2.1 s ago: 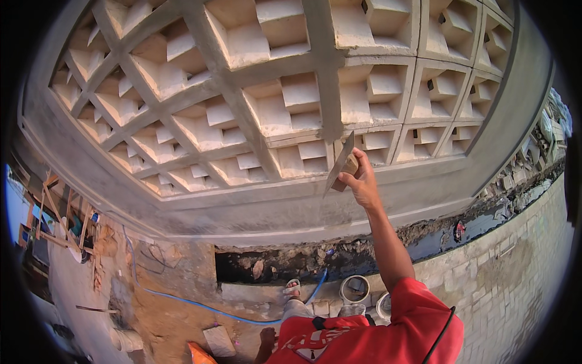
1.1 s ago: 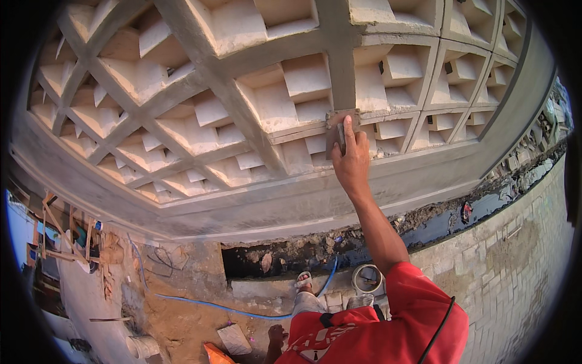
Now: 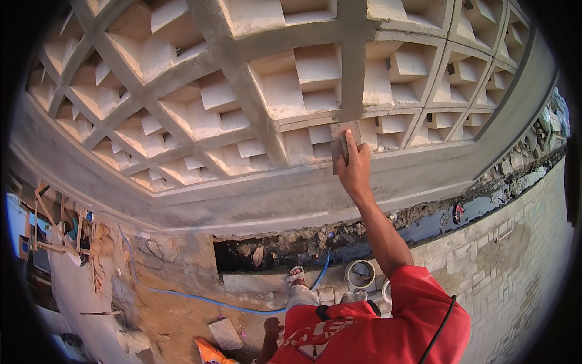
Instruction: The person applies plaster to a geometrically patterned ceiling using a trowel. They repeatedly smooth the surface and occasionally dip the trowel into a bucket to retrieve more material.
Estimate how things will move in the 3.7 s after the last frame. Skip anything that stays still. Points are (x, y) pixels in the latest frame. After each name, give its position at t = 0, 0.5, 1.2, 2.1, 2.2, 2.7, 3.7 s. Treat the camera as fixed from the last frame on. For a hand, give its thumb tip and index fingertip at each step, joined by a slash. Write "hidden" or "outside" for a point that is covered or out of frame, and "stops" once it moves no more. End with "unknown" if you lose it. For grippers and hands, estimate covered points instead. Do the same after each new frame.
rectangular plastering trowel: (345, 147) (349, 146) (348, 84) (347, 64) (344, 76) (389, 106) (380, 131)
right hand: (340, 154)/(347, 126) (349, 154)/(356, 123) (348, 104)/(353, 66) (350, 89)/(352, 47) (350, 99)/(349, 62) (397, 105)/(394, 82) (392, 128)/(385, 109)

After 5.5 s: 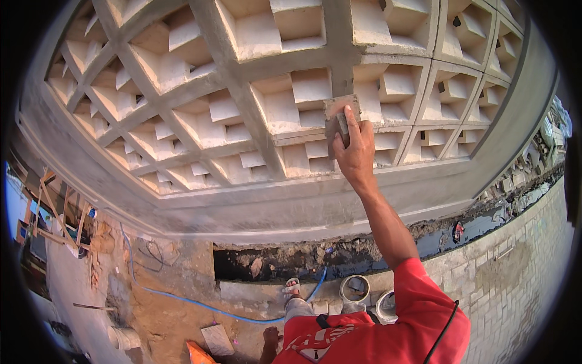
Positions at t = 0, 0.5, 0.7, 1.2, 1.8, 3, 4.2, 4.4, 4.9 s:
rectangular plastering trowel: (342, 126) (347, 102) (343, 125) (342, 137) (348, 153) (356, 86) (349, 137) (344, 178) (345, 144)
left hand: (277, 328)/(276, 328) (281, 328)/(280, 328) (284, 335)/(282, 331) (283, 325)/(281, 322) (285, 324)/(284, 324) (290, 323)/(289, 324) (288, 341)/(287, 340) (284, 336)/(282, 335) (284, 339)/(281, 336)
right hand: (338, 136)/(344, 105) (346, 117)/(352, 83) (342, 134)/(343, 107) (342, 145)/(343, 119) (349, 157)/(347, 130) (354, 102)/(358, 69) (348, 147)/(350, 121) (343, 186)/(345, 164) (342, 155)/(349, 131)

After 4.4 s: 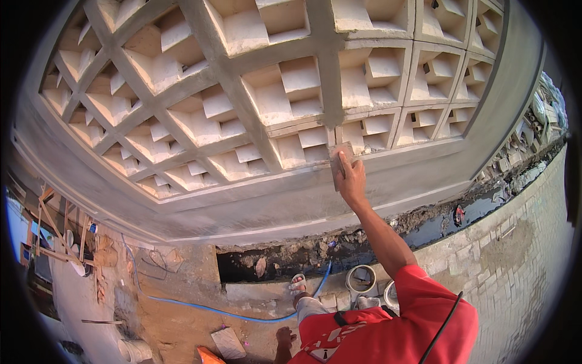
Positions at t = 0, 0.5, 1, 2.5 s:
rectangular plastering trowel: (343, 166) (342, 131) (340, 80) (347, 95)
left hand: (295, 331)/(293, 331) (295, 334)/(292, 332) (298, 327)/(295, 325) (299, 316)/(295, 312)
right hand: (343, 174)/(343, 152) (339, 142)/(344, 118) (340, 94)/(342, 62) (348, 107)/(346, 76)

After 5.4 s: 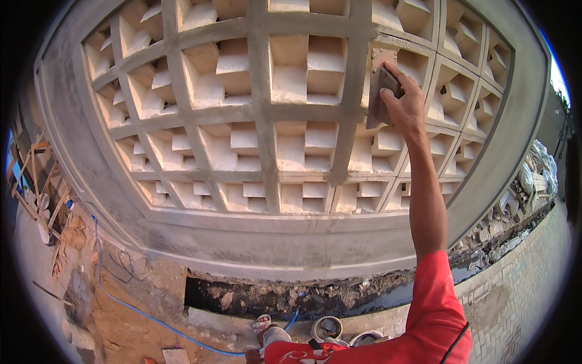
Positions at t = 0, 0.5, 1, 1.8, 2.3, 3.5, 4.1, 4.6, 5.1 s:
rectangular plastering trowel: (383, 87) (347, 163) (344, 171) (263, 154) (263, 144) (258, 129) (255, 122) (238, 130) (312, 295)
right hand: (386, 91)/(388, 64) (346, 171)/(349, 146) (344, 178)/(347, 154) (263, 156)/(279, 133) (260, 152)/(272, 124) (254, 137)/(280, 111) (249, 131)/(274, 106) (238, 141)/(257, 115) (316, 291)/(318, 288)

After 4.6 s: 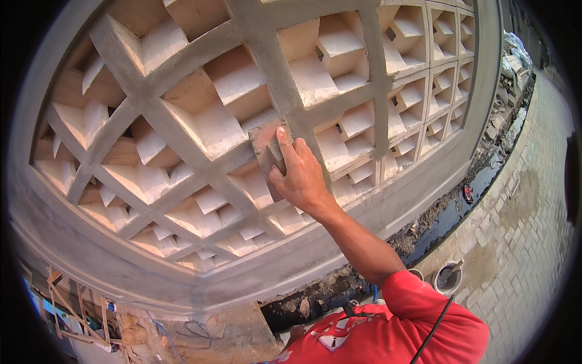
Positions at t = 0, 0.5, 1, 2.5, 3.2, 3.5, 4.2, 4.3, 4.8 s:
rectangular plastering trowel: (274, 157) (396, 263) (412, 303) (289, 149) (286, 137) (264, 151) (269, 152) (278, 154) (302, 144)
left hand: (309, 328)/(305, 327) (314, 326)/(313, 325) (352, 335)/(347, 334) (311, 315)/(304, 315) (303, 328)/(297, 327) (301, 331)/(296, 329) (306, 328)/(302, 327) (307, 327)/(303, 327) (309, 323)/(305, 328)
right hand: (279, 168)/(286, 130) (398, 258)/(396, 254) (416, 296)/(415, 296) (288, 170)/(306, 124) (282, 149)/(314, 111) (266, 162)/(289, 125) (272, 166)/(287, 126) (279, 168)/(293, 127) (304, 156)/(316, 116)

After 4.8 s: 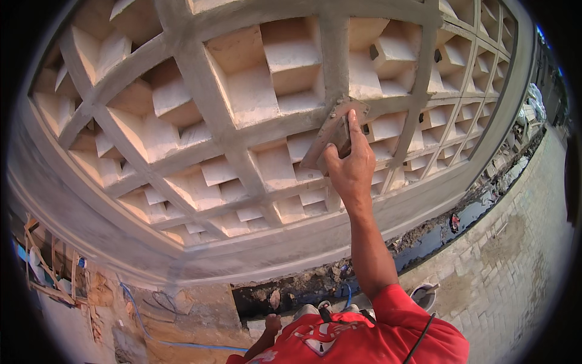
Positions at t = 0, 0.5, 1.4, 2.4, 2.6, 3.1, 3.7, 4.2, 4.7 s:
rectangular plastering trowel: (335, 136) (328, 139) (336, 157) (348, 132) (335, 150) (354, 152) (343, 132) (360, 124) (437, 79)
left hand: (282, 317)/(278, 321) (282, 320)/(278, 319) (285, 312)/(280, 316) (290, 309)/(286, 315) (293, 311)/(289, 316) (292, 305)/(289, 308) (293, 308)/(288, 313) (279, 308)/(277, 311) (276, 307)/(274, 308)
right hand: (333, 148)/(356, 111) (324, 157)/(338, 120) (337, 170)/(342, 133) (343, 147)/(354, 107) (341, 163)/(350, 126) (355, 164)/(359, 125) (344, 152)/(350, 114) (358, 133)/(377, 109) (439, 91)/(443, 57)

